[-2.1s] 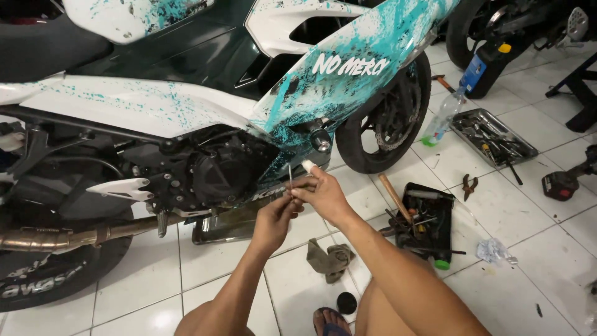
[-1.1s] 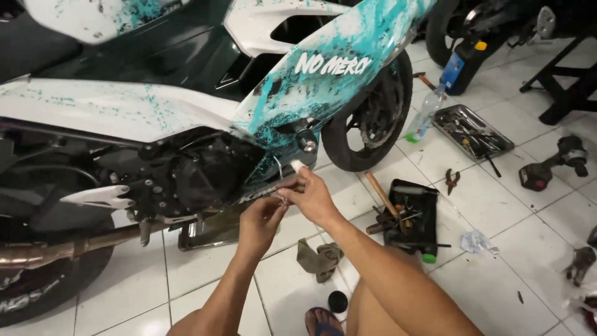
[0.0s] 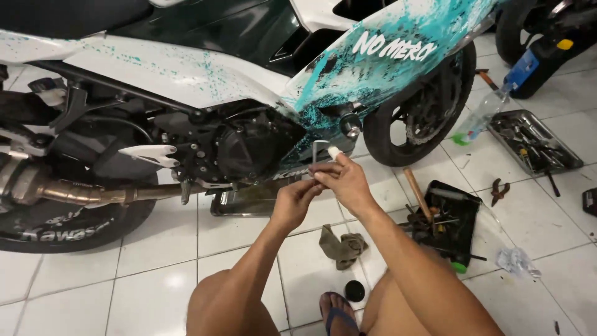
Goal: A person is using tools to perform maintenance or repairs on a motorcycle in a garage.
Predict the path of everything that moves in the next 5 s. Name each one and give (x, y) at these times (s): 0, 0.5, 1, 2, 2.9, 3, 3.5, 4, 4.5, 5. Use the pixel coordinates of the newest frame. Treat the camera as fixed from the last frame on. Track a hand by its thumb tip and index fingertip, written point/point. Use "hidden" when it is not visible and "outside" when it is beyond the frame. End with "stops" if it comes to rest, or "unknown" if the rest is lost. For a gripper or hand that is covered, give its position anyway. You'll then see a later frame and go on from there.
silver L-shaped hex key: (313, 162) (321, 166) (316, 164) (319, 168) (329, 168) (325, 169) (320, 168) (333, 160) (312, 168) (325, 169)
left hand: (321, 188)/(321, 186) (318, 190)/(315, 184) (318, 188)/(321, 186) (316, 191)/(318, 188) (329, 198)/(327, 191) (328, 198)/(326, 192) (324, 194)/(328, 192) (272, 169)/(250, 144) (322, 191)/(325, 195) (324, 197)/(328, 197)
right hand: (314, 175)/(325, 159) (311, 178)/(323, 164) (314, 177)/(324, 159) (314, 180)/(325, 169) (321, 179)/(335, 168) (319, 181)/(331, 167) (320, 181)/(329, 162) (328, 173)/(340, 163) (315, 177)/(326, 162) (316, 182)/(328, 169)

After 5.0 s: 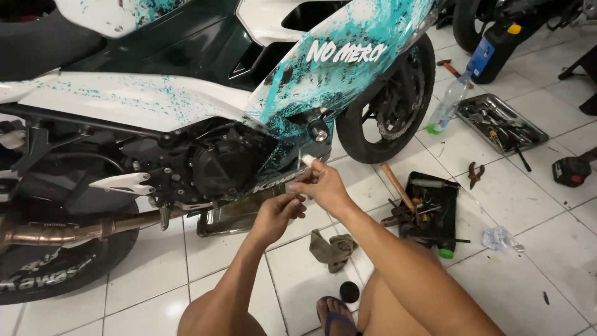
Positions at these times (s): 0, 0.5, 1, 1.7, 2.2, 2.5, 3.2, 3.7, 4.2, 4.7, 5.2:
silver L-shaped hex key: (298, 174) (252, 164) (295, 167) (291, 172) (277, 179) (283, 177) (286, 180) (290, 184) (288, 180) (293, 182) (294, 196)
left hand: (300, 201)/(304, 200) (269, 185)/(274, 177) (294, 199)/(293, 193) (197, 156)/(186, 153) (193, 143)/(186, 136) (199, 139)/(192, 135) (210, 133)/(206, 131) (212, 135)/(211, 126) (221, 132)/(220, 127) (222, 131)/(220, 128) (297, 200)/(287, 184)
right hand: (292, 187)/(301, 173) (299, 166)/(295, 159) (296, 172)/(299, 154) (308, 150)/(317, 141) (289, 155)/(298, 145) (294, 153)/(303, 142) (293, 157)/(301, 140) (296, 159)/(302, 146) (293, 159)/(300, 143) (297, 161)/(301, 147) (291, 188)/(294, 181)

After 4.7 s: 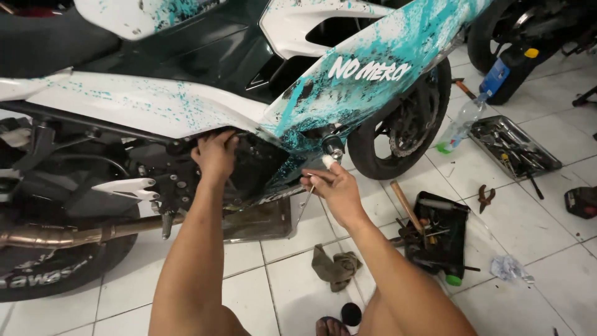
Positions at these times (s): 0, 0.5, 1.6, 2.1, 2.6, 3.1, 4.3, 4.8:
silver L-shaped hex key: (307, 200) (306, 213) (278, 224) (299, 212) (351, 190) (351, 184) (324, 235) (293, 215)
left hand: (235, 139)/(233, 136) (309, 217)/(298, 199) (269, 221)/(261, 220) (265, 211)/(257, 200) (285, 218)/(280, 209) (290, 220)/(285, 212) (322, 226)/(332, 234) (296, 216)/(306, 223)
right hand: (313, 178)/(318, 163) (303, 205)/(307, 197) (300, 233)/(296, 227) (317, 232)/(315, 228) (363, 214)/(373, 206) (362, 205)/(371, 194) (337, 255)/(348, 231) (385, 184)/(378, 196)

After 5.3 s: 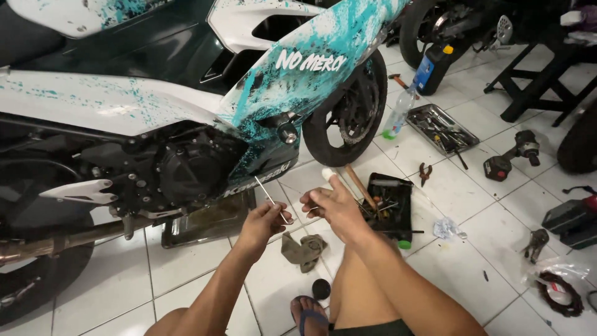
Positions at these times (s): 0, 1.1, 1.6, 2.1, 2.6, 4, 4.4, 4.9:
silver L-shaped hex key: (271, 200) (298, 207) (295, 203) (284, 214) (273, 212) (212, 228) (250, 220) (252, 205)
left hand: (278, 205)/(285, 207) (292, 216)/(301, 217) (288, 214)/(298, 215) (279, 219)/(287, 220) (260, 222)/(264, 223) (180, 200)/(192, 202) (223, 201)/(232, 201) (231, 199)/(233, 195)
right hand: (313, 195)/(323, 181) (299, 194)/(303, 181) (331, 154)/(339, 127) (297, 199)/(299, 193) (321, 169)/(326, 153) (269, 225)/(271, 218) (267, 222)/(270, 214) (277, 208)/(281, 201)

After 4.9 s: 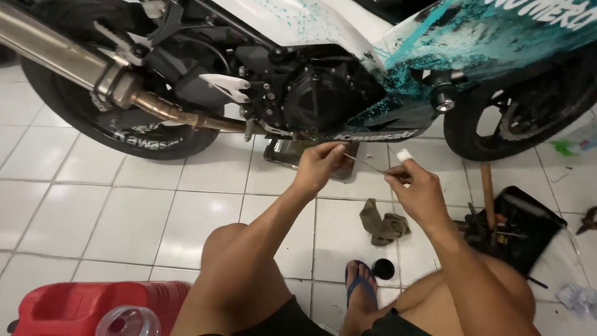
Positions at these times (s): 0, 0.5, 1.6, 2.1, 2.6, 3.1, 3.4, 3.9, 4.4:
silver L-shaped hex key: (363, 162) (366, 161) (390, 183) (385, 186) (456, 165) (415, 201) (390, 175) hidden hidden
left hand: (346, 148)/(349, 144) (342, 154)/(347, 144) (373, 204)/(380, 200) (377, 202)/(382, 202) (332, 171)/(333, 174) (337, 142)/(344, 140) (343, 151)/(344, 150) (311, 139)/(322, 129) (321, 135)/(333, 133)
right hand: (388, 178)/(396, 173) (393, 175)/(397, 170) (397, 168)/(416, 159) (391, 175)/(404, 156) (451, 159)/(459, 149) (402, 184)/(407, 172) (392, 154)/(387, 158) (392, 140)/(372, 141) (397, 140)/(377, 140)

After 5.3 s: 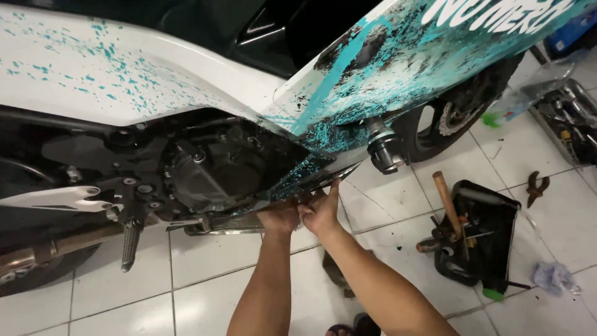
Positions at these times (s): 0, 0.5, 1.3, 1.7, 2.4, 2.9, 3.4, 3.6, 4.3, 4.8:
left hand: (262, 183)/(283, 170) (260, 185)/(273, 174) (259, 188)/(279, 174) (269, 187)/(289, 177) (243, 192)/(258, 178) (243, 188)/(260, 173) (245, 189)/(260, 174) (245, 192)/(257, 177) (244, 185)/(257, 178) (248, 201)/(255, 199)

